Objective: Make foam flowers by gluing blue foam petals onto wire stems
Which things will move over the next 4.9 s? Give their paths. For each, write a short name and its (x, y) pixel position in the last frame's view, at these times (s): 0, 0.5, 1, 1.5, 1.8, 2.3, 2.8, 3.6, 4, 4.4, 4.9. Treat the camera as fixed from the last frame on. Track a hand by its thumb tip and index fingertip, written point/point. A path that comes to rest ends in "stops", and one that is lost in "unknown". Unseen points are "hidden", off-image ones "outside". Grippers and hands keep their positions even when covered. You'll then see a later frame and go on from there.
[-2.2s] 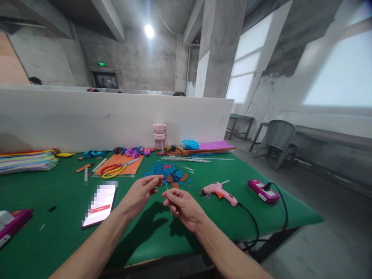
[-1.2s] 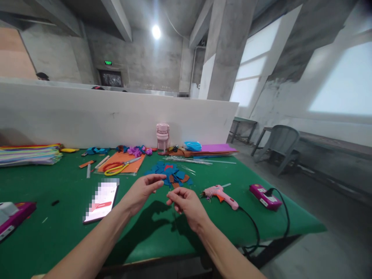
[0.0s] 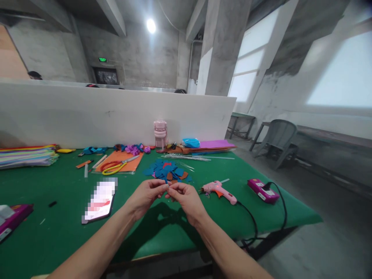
wire stem with blue foam tip: (169, 188) (170, 192) (170, 191) (169, 190) (168, 191) (165, 186) (171, 192) (169, 195) (173, 197) (173, 197) (170, 193)
left hand: (170, 186)/(170, 186) (169, 187)/(167, 189) (166, 184)/(167, 182) (169, 183)/(166, 190) (166, 183)/(167, 187) (167, 183)/(166, 186) (170, 194)/(173, 192) (160, 176)/(164, 176) (158, 179)/(160, 181) (164, 183)/(161, 186) (164, 183)/(166, 181)

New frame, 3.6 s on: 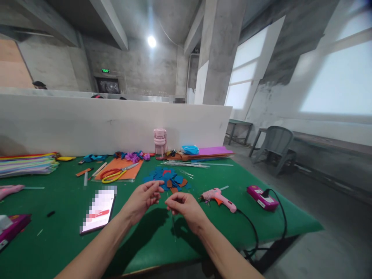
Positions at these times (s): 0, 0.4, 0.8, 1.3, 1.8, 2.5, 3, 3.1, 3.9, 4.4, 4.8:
wire stem with blue foam tip: (169, 202) (173, 205) (173, 205) (170, 200) (168, 201) (173, 199) (172, 198) (172, 198) (177, 200) (182, 201) (165, 203)
left hand: (160, 184)/(164, 184) (159, 186)/(160, 189) (164, 191)/(161, 194) (164, 190)/(166, 189) (173, 196)/(172, 202) (179, 201)/(177, 205) (176, 199)/(175, 204) (176, 200)/(175, 204) (179, 204)/(178, 208) (182, 209)/(180, 212) (163, 188)/(161, 188)
right hand: (166, 202)/(167, 204) (170, 199)/(170, 202) (170, 200)/(169, 204) (167, 198)/(168, 202) (174, 192)/(171, 187) (173, 195)/(175, 196) (177, 188)/(170, 193) (173, 194)/(171, 197) (178, 187)/(174, 190) (188, 181)/(184, 181) (166, 207)/(164, 212)

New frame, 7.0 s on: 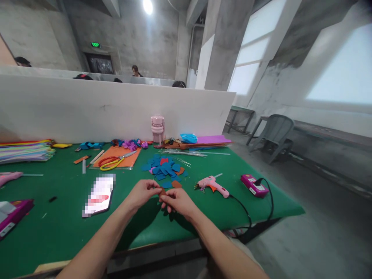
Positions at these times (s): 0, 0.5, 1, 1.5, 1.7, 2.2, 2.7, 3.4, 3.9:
pink hot glue gun: (211, 184) (211, 184) (211, 184) (211, 184) (211, 184) (211, 184) (207, 185) (201, 184) (167, 196)
blue foam petal: (167, 185) (167, 185) (166, 188) (166, 192) (167, 192) (165, 204) stops
orange-brown foam piece: (162, 193) (153, 184) stops
left hand: (163, 190)/(161, 192) (150, 177)/(152, 174) (165, 186)/(162, 186) (167, 194)/(163, 195) (168, 192)/(163, 193) (164, 199)/(161, 201) (163, 199)/(160, 202) (162, 200)/(160, 202) (161, 202)/(160, 204)
right hand: (160, 198)/(160, 203) (172, 184)/(170, 184) (168, 188)/(167, 189) (164, 197)/(167, 196) (164, 196)/(168, 195) (199, 179)/(201, 181) (214, 190)/(218, 190) (212, 186)/(212, 185) (191, 196)/(188, 193)

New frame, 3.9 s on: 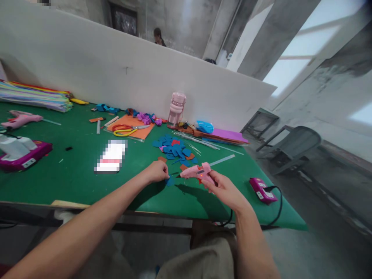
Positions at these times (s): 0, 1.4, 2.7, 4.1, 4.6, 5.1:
pink hot glue gun: (201, 172) (190, 175) stops
right hand: (203, 180)/(199, 177) (194, 184)/(189, 175) (194, 184)/(188, 175) (196, 182)/(193, 180) stops

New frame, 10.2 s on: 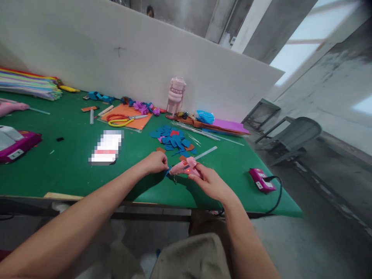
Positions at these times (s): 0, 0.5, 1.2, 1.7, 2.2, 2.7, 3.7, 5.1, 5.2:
wire stem with blue foam tip: (169, 168) (169, 168) (170, 168) (174, 164) (176, 161) (169, 158) (181, 158) (194, 158) (194, 159)
pink hot glue gun: (187, 167) (187, 167) (202, 161) (226, 154) (219, 164) stops
blue foam petal: (167, 173) (168, 172) (168, 173) (174, 169) (177, 165) (170, 163) (181, 163) (200, 152) (200, 153)
left hand: (167, 168)/(165, 170) (167, 168)/(165, 170) (167, 168)/(165, 170) (178, 164)/(171, 166) (179, 161)/(171, 162) (172, 159)/(166, 163) (182, 159)/(179, 159) (194, 167)/(186, 171) (193, 167)/(186, 171)
right hand: (191, 175)/(188, 172) (191, 175)/(190, 175) (204, 169)/(198, 166) (228, 161)/(224, 161) (222, 164)/(222, 169) (185, 162)/(180, 156) (185, 162)/(184, 173) (203, 151)/(198, 158) (204, 151)/(199, 158)

